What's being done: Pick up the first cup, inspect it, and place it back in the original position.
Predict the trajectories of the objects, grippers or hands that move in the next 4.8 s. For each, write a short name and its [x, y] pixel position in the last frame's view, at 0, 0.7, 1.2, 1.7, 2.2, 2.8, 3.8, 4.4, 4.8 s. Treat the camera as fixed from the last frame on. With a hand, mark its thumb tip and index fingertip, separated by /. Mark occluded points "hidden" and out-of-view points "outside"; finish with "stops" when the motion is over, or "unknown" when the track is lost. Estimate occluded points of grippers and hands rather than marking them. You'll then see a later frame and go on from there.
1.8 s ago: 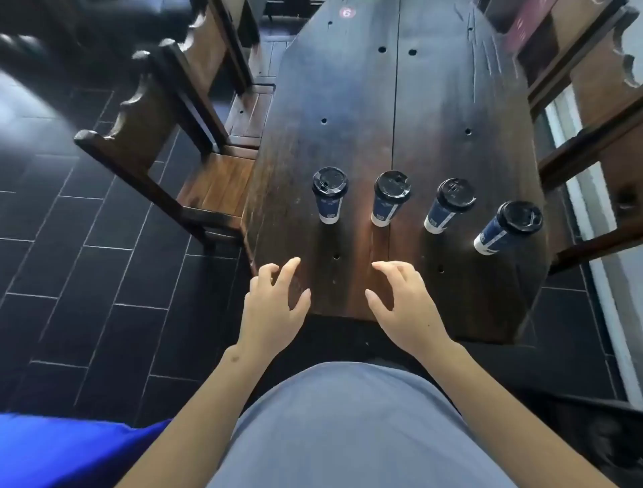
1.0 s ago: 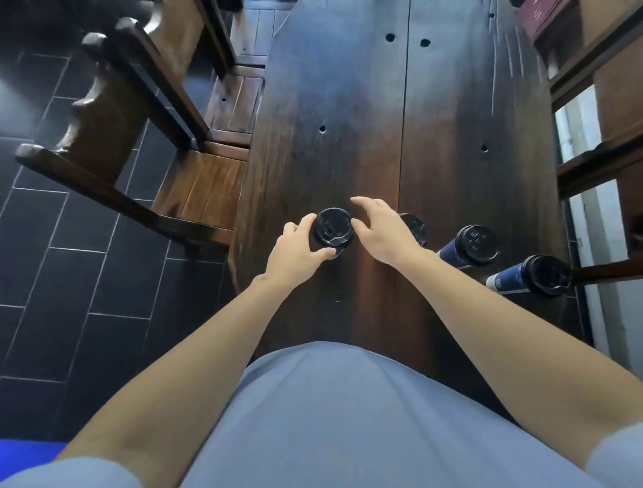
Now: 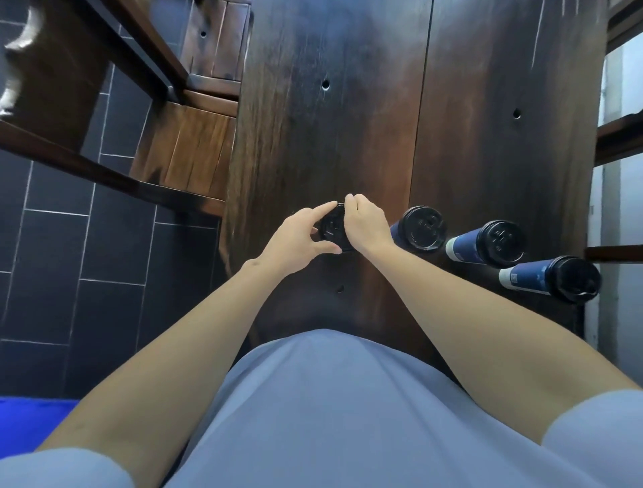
blue paper cup with black lid: [335, 227] [331, 226] [327, 228] [341, 228] [344, 224] [381, 257] [405, 278] [399, 288] [407, 287]
left hand: [338, 249]/[333, 204] [336, 250]/[332, 205] [335, 251]/[330, 206] [332, 250]/[330, 205] [331, 243]/[332, 202] [365, 230]/[384, 168] [323, 272]/[327, 198] [323, 291]/[315, 196] [317, 292]/[327, 200]
right hand: [352, 195]/[345, 214] [359, 189]/[350, 210] [356, 189]/[348, 210] [342, 260]/[345, 206] [344, 254]/[344, 199] [389, 244]/[392, 165] [470, 291]/[466, 227] [482, 293]/[473, 231] [502, 274]/[479, 218]

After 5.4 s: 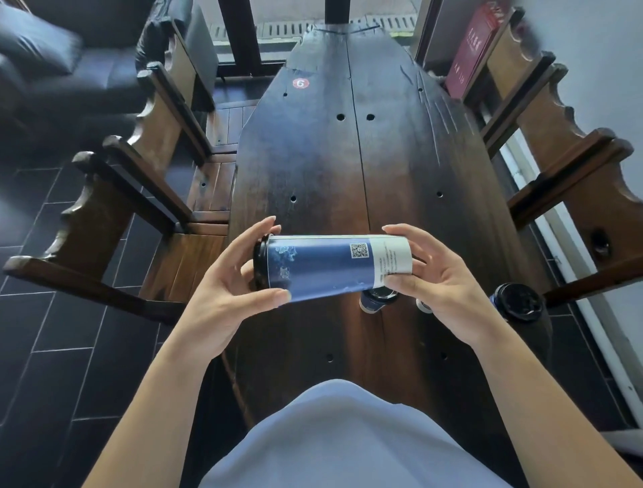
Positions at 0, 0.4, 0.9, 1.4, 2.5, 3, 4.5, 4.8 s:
blue paper cup with black lid: [333, 265] [335, 271] [329, 273] [334, 277] [337, 279] [342, 295] [350, 279] [346, 269]
left hand: [284, 296]/[277, 223] [288, 296]/[279, 238] [276, 308]/[265, 242] [274, 310]/[265, 241] [283, 331]/[270, 252] [291, 346]/[270, 256] [286, 321]/[264, 237] [278, 300]/[261, 224]
right hand: [388, 280]/[387, 232] [386, 298]/[384, 236] [385, 302]/[382, 230] [392, 306]/[390, 231] [399, 302]/[395, 237] [402, 313]/[392, 257] [422, 281]/[409, 241] [413, 276]/[404, 238]

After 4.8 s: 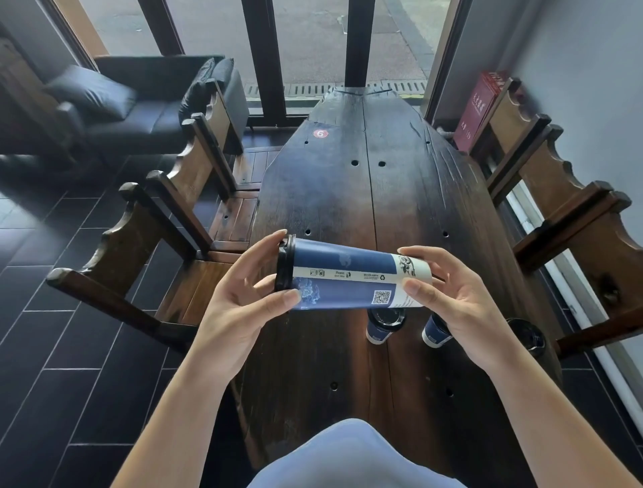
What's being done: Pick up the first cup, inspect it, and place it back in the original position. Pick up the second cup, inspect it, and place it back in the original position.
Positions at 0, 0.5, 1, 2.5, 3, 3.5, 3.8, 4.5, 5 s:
blue paper cup with black lid: [352, 277] [338, 256] [341, 269] [310, 267] [304, 279] [302, 294] stops
blue paper cup with black lid: [383, 324] [383, 324] [383, 324] [383, 324] [383, 324] [383, 324] [383, 324] [384, 320] [380, 309]
left hand: [294, 296]/[285, 236] [296, 228]/[279, 196] [324, 231]/[318, 207] [310, 251]/[305, 240] [306, 287]/[298, 265] [302, 309]/[292, 283] [300, 310]/[291, 282] [349, 301]/[345, 278] [380, 309]/[374, 287]
right hand: [408, 286]/[402, 256] [356, 323]/[362, 254] [339, 337]/[354, 248] [316, 245]/[319, 238] [310, 287]/[315, 265] [309, 306]/[312, 280] [307, 306]/[312, 281] [381, 322]/[389, 293] [378, 308]/[388, 282]

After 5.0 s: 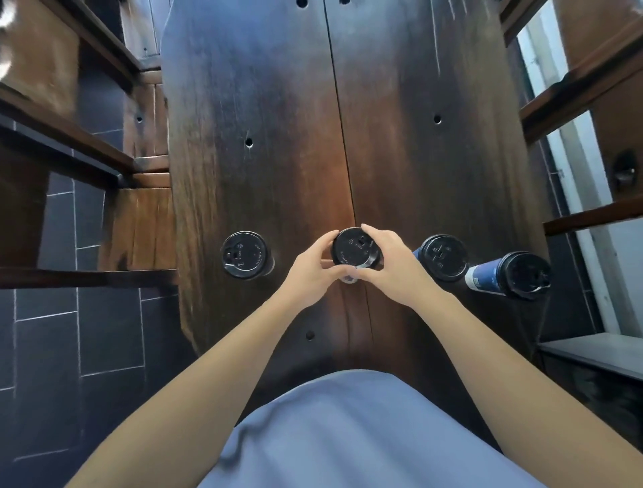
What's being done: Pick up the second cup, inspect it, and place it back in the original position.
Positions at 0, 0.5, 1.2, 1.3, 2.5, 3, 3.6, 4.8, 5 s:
blue paper cup with black lid: [355, 252] [318, 243] [298, 248] [295, 248] [307, 259] [339, 322] [287, 371] [246, 484] outside
left hand: [353, 270]/[344, 235] [320, 272]/[303, 226] [315, 267]/[294, 231] [315, 265]/[294, 231] [313, 253]/[299, 224] [307, 310]/[322, 230] [245, 350]/[241, 261] [209, 445]/[186, 334] [191, 458]/[171, 339]
right hand: [350, 268]/[363, 225] [329, 240]/[328, 217] [310, 205]/[312, 221] [311, 203]/[311, 220] [315, 269]/[317, 216] [316, 309]/[305, 255] [381, 323]/[357, 251] [388, 377]/[363, 289] [387, 379]/[362, 296]

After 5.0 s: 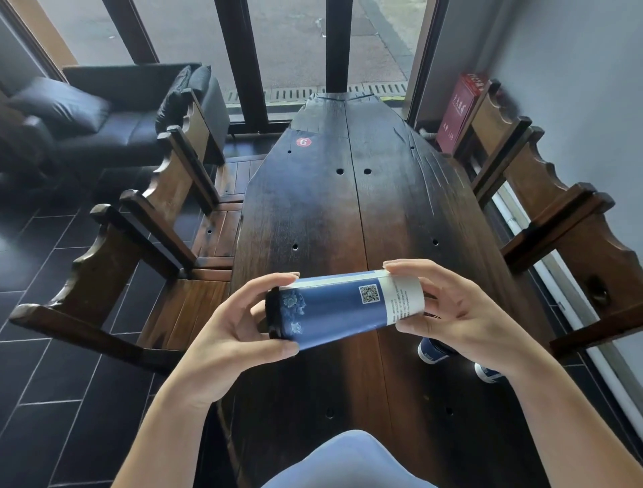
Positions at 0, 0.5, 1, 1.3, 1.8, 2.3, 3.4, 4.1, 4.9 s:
blue paper cup with black lid: [345, 307] [352, 318] [361, 339] [362, 353] [365, 347] [361, 337] [354, 323] [348, 325] [345, 333]
left hand: [293, 348]/[294, 282] [295, 367]/[296, 287] [302, 382]/[297, 298] [306, 398]/[299, 321] [312, 398]/[298, 307] [302, 379]/[291, 299] [297, 372]/[284, 292] [292, 368]/[284, 293] [291, 363]/[282, 297]
right hand: [402, 326]/[388, 271] [408, 339]/[397, 282] [420, 364]/[411, 301] [424, 380]/[409, 311] [426, 376]/[412, 309] [419, 371]/[410, 295] [414, 352]/[412, 275] [412, 349]/[408, 272] [406, 364]/[399, 279]

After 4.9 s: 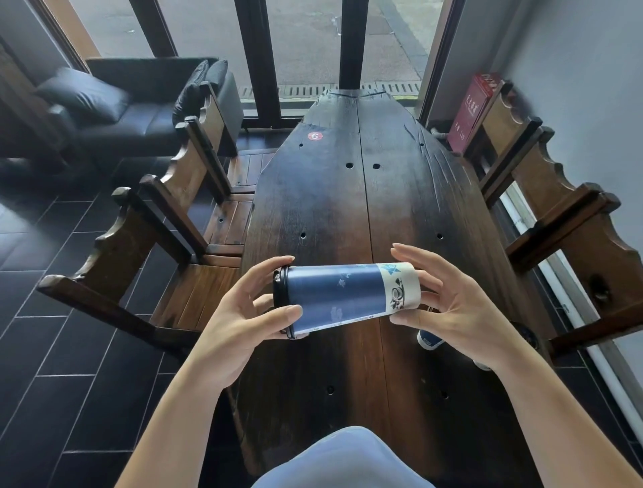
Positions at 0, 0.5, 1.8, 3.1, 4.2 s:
blue paper cup with black lid: [347, 294] [348, 291] [353, 286] [379, 270] [352, 288]
left hand: [297, 314]/[292, 262] [306, 326]/[294, 255] [325, 248]/[314, 212] [382, 238]/[360, 221] [355, 308]/[341, 279]
right hand: [399, 323]/[397, 249] [406, 309]/[396, 261] [381, 343]/[373, 280] [387, 228]/[378, 210] [357, 304]/[357, 277]

